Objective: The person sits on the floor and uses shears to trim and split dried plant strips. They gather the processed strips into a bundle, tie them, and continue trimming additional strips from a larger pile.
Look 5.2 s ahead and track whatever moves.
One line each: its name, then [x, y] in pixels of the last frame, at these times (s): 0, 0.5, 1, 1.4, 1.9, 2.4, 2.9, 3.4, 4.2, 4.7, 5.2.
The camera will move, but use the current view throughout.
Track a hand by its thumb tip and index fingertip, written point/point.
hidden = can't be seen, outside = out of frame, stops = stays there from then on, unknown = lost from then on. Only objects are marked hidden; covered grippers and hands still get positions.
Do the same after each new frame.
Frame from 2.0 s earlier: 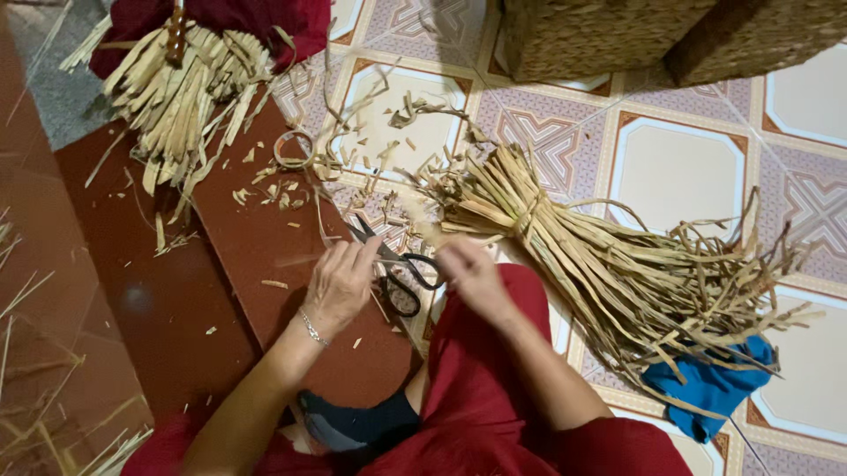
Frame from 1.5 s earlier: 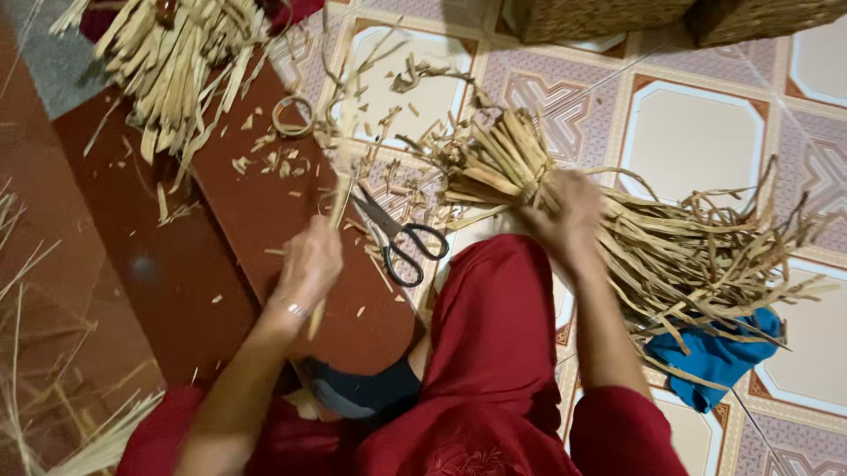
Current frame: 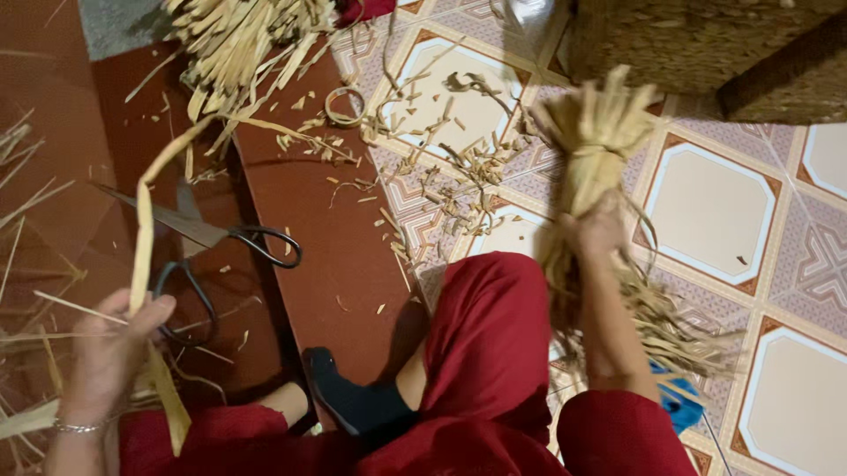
black-handled shears: [201, 235] [65, 227] [21, 295] [46, 277] [36, 241] outside outside outside [75, 237] [261, 154] [443, 106]
smaller tied bundle of dried stalks: [596, 225] [357, 230] [516, 111] [410, 146] [369, 196] [524, 198] [308, 128] [428, 153] [541, 137] [636, 231] [655, 226]
single long flat dried strip: [144, 231] outside outside outside outside outside outside outside outside [216, 187] [430, 77]
thin pale splints: [82, 313] outside outside outside hidden hidden hidden hidden [34, 327] [160, 240] [355, 133]
left hand: [171, 303]/[166, 305] [62, 304]/[61, 307] [40, 369]/[50, 369] [69, 347]/[71, 351] [58, 304]/[64, 311] [35, 330]/[29, 322] [16, 317]/[25, 317] [37, 331]/[35, 327] [96, 292]/[94, 288] [234, 218]/[230, 221] [410, 146]/[410, 146]
right hand: [563, 220]/[613, 194] [346, 245]/[342, 201] [488, 118]/[507, 96] [396, 157]/[399, 114] [370, 218]/[360, 179] [492, 242]/[471, 222] [305, 148]/[273, 130] [410, 163]/[400, 113] [526, 151]/[533, 104] [615, 218]/[626, 180] [561, 279]/[560, 256]

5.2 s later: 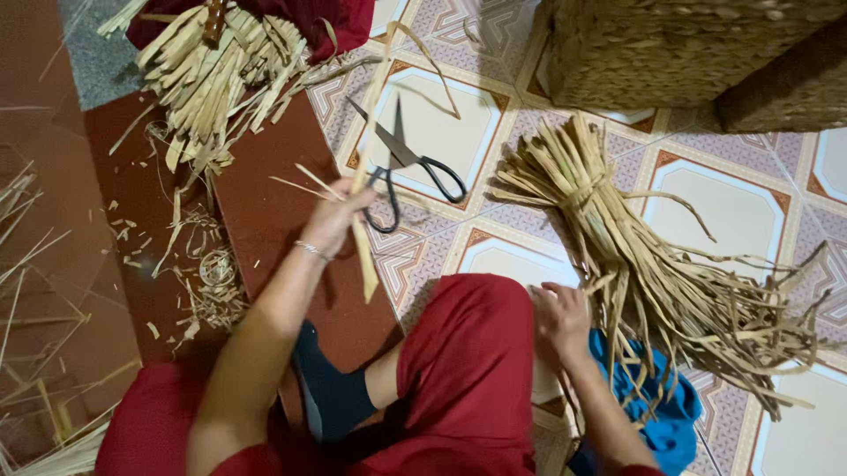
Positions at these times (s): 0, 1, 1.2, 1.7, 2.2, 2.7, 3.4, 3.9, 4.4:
black-handled shears: [401, 156] [431, 159] stops
single long flat dried strip: [367, 145] [361, 129] [342, 108] [362, 136] [386, 159] [437, 108] [450, 98] stops
thin pale splints: [318, 188] [336, 157] [314, 147] [332, 183] [311, 191] [244, 145] [344, 154] [353, 163] hidden
left hand: [374, 195]/[375, 194] [368, 157]/[374, 165] [350, 150]/[358, 152] [352, 173]/[363, 171] [318, 175]/[334, 176] [222, 130]/[250, 137] [312, 168]/[318, 165] [341, 174]/[343, 174] outside
right hand: [544, 313]/[540, 290] [554, 327]/[556, 311] [552, 318]/[552, 316] [541, 241]/[545, 234] [389, 142]/[387, 146] [404, 119]/[414, 113] [376, 133]/[369, 140] [360, 163]/[360, 162] [331, 186]/[337, 179]

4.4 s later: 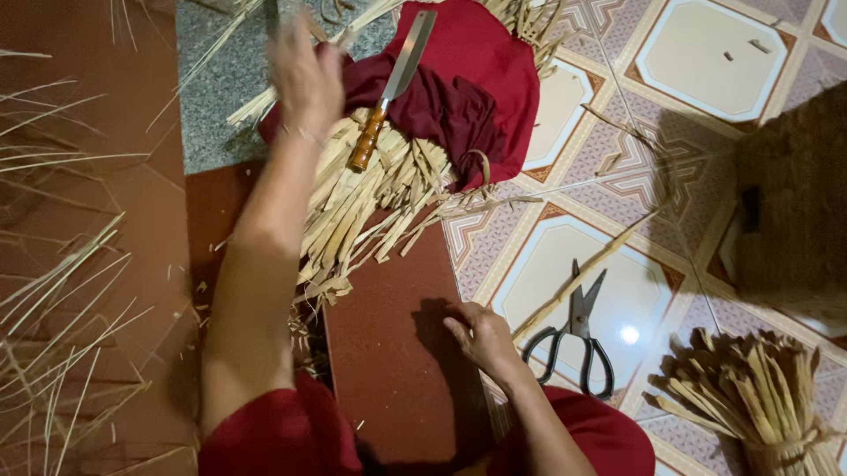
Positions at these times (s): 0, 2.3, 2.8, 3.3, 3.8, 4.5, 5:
red and maroon cloth: [450, 93] [450, 93] [428, 80] [457, 68] [465, 330] [443, 342] [436, 340]
left hand: [325, 35]/[296, 3] [402, 173]/[398, 152] [419, 105]/[413, 96] [413, 43]/[392, 31] [411, 226]/[420, 227] [437, 300]/[435, 282] [431, 303]/[431, 293]
right hand: [447, 322]/[452, 310] [731, 236]/[748, 226] [536, 269]/[536, 261] [541, 258]/[561, 231] [485, 315]/[491, 284] [449, 343]/[453, 320] [424, 377]/[417, 349]

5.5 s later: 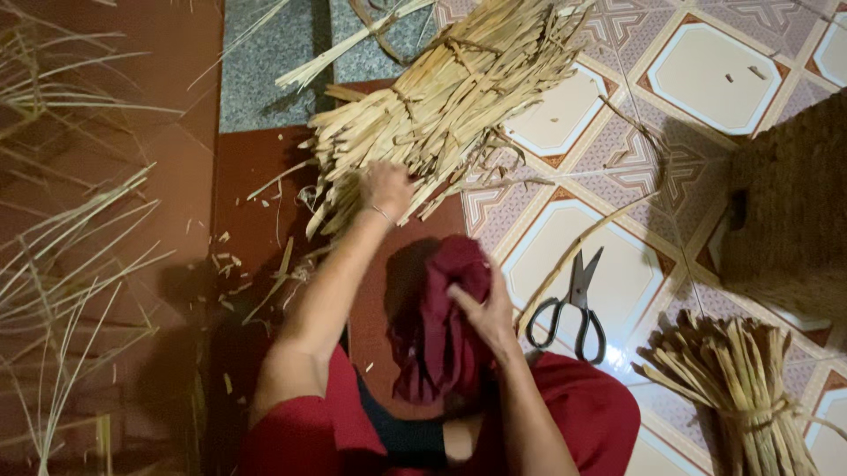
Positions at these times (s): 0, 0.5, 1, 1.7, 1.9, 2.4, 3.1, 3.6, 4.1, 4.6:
large tied bundle of dried stalks: [437, 93] [437, 93] [437, 83] [372, 45] [372, 86] [444, 270] [448, 276] [453, 268] [510, 207] [536, 261]
red and maroon cloth: [443, 317] [434, 334] [426, 360] stops
left hand: [411, 187]/[403, 175] [421, 113]/[384, 69] [410, 132]/[385, 110] [329, 64]/[331, 43] [329, 120]/[323, 87] [373, 285]/[375, 253] [409, 292]/[375, 241] [416, 296]/[411, 229] [460, 228]/[442, 129] [490, 261]/[499, 179]
right hand: [452, 290]/[477, 256] [426, 293]/[431, 279] [423, 286]/[430, 278] [423, 288]/[431, 279] [431, 280]/[435, 267] [493, 280]/[497, 275] [492, 314]/[491, 313] [465, 299]/[453, 298] [527, 200]/[548, 168] [561, 242]/[664, 121]

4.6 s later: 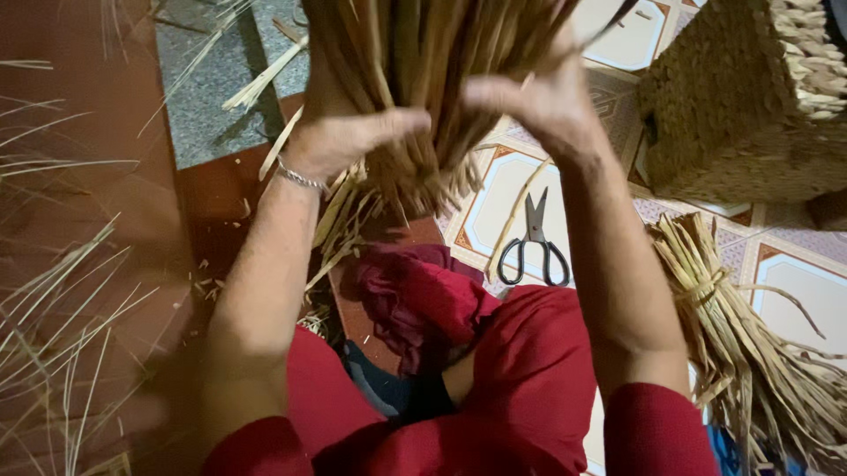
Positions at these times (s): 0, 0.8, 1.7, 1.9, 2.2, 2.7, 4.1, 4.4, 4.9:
large tied bundle of dried stalks: [430, 73] [452, 129] [769, 323] [801, 361] [666, 386] [656, 393] [609, 402] [649, 391] [704, 333]
left hand: [417, 123]/[414, 70] [449, 179]/[441, 146] [425, 197]/[429, 176] [446, 220]/[451, 203] [491, 260]/[495, 249] [610, 353]/[672, 311] [617, 330]/[649, 323] [617, 327]/[659, 310] [541, 302]/[567, 265]
right hand: [470, 108]/[523, 8] [474, 194]/[502, 129] outside outside/[842, 413] [704, 402]/[675, 381] [643, 405]/[617, 402] [746, 420]/[759, 425] [659, 416]/[679, 375] [702, 409]/[732, 370]

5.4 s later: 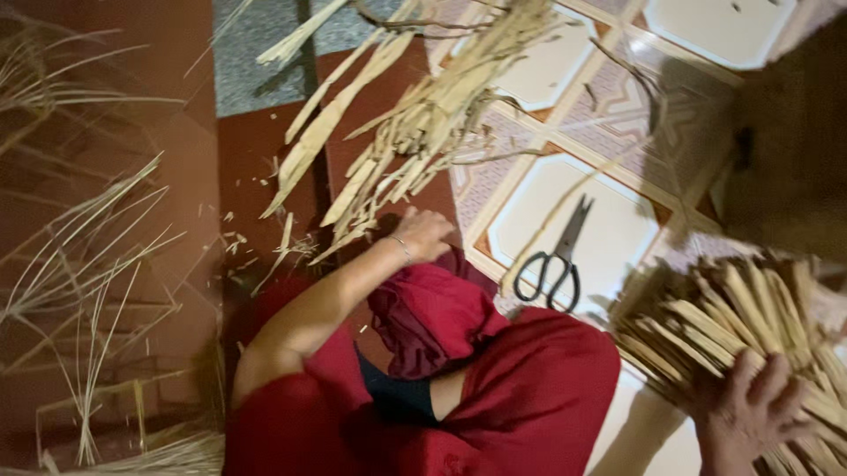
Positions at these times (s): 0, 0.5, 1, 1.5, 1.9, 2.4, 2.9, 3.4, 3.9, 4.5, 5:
handful of long dried strips: [324, 119] [324, 119] [360, 75] [408, 98] [393, 128] [417, 228] [528, 228] [534, 184] [482, 165] [426, 261] [481, 276]
left hand: [444, 247]/[448, 231] [340, 171]/[322, 127] [334, 161]/[322, 117] [387, 177]/[375, 167] [389, 182]/[381, 173] [428, 299]/[429, 283] [496, 288]/[495, 267] [547, 228]/[549, 201] [507, 187]/[505, 178] [463, 235]/[469, 222] [464, 267]/[460, 243]
right hand: [692, 374]/[743, 357] [486, 260]/[493, 239] [435, 246]/[437, 241] [435, 239]/[436, 236] [434, 239]/[436, 235] [434, 233]/[426, 219] [487, 234]/[500, 194] [521, 214]/[557, 155] [506, 195]/[516, 160] [533, 244]/[518, 221] [530, 249]/[527, 232]

